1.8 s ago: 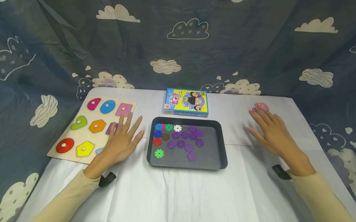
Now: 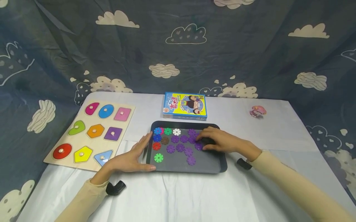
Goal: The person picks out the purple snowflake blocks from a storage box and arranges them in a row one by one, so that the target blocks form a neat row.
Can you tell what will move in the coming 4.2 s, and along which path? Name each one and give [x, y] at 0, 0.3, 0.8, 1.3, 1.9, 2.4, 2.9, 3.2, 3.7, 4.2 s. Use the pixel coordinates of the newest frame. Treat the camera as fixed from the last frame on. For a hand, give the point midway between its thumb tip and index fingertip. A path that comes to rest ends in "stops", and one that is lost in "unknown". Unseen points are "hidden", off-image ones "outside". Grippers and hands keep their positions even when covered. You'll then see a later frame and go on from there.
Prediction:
purple snowflake block: [199, 146] [199, 146] [200, 146] [202, 145] [205, 142] [220, 134] [227, 133] [228, 135] stops
right hand: [204, 144] [203, 146] [204, 147] [207, 147] [210, 142] [225, 133] [233, 131] [233, 133] stops

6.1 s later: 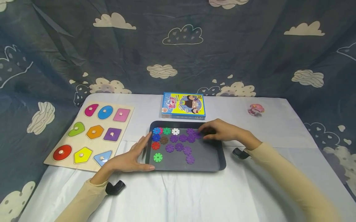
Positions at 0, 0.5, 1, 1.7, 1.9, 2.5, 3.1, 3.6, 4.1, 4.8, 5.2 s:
purple snowflake block: [198, 135] [198, 135] [198, 135] [201, 137] [201, 137] [203, 132] [218, 130] [230, 131] [234, 134] stops
right hand: [206, 135] [202, 137] [202, 138] [204, 141] [204, 141] [207, 132] [223, 129] [234, 129] [238, 132] stops

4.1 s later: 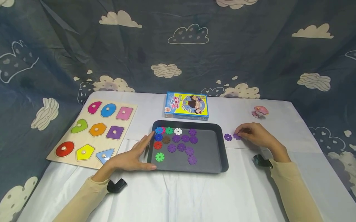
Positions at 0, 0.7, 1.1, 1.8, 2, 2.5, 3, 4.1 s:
right hand: [242, 134] [241, 134] [241, 133] [242, 131] [239, 130] [233, 128] [223, 128] [199, 139]

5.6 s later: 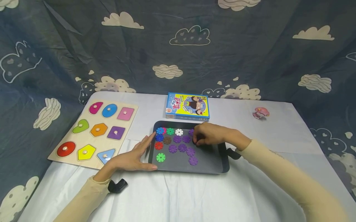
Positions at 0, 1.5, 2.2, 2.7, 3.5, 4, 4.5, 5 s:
purple snowflake block: [195, 141] [210, 133] [237, 133] [247, 137] stops
right hand: [201, 143] [215, 132] [242, 132] [251, 135] [250, 136] [250, 137] [251, 134] [241, 130]

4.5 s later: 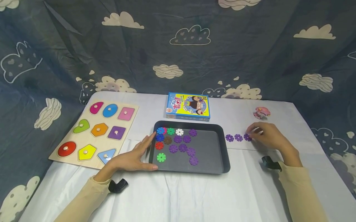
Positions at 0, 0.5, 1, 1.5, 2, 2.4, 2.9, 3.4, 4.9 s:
purple snowflake block: [187, 139] [187, 139] [187, 139] [187, 139] [187, 139] [186, 140] [187, 141] [195, 139] [245, 128]
right hand: [251, 134] [242, 130] [221, 129] [204, 135] [194, 139] [192, 140] [194, 141] [199, 139] [249, 128]

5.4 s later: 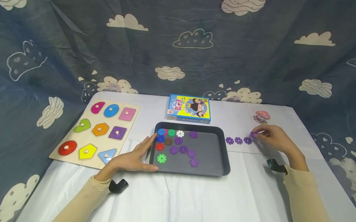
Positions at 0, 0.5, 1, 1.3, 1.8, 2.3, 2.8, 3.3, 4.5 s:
right hand: [257, 134] [260, 138] [260, 139] [260, 139] [259, 138] [249, 133] [230, 132] [210, 140] [196, 153]

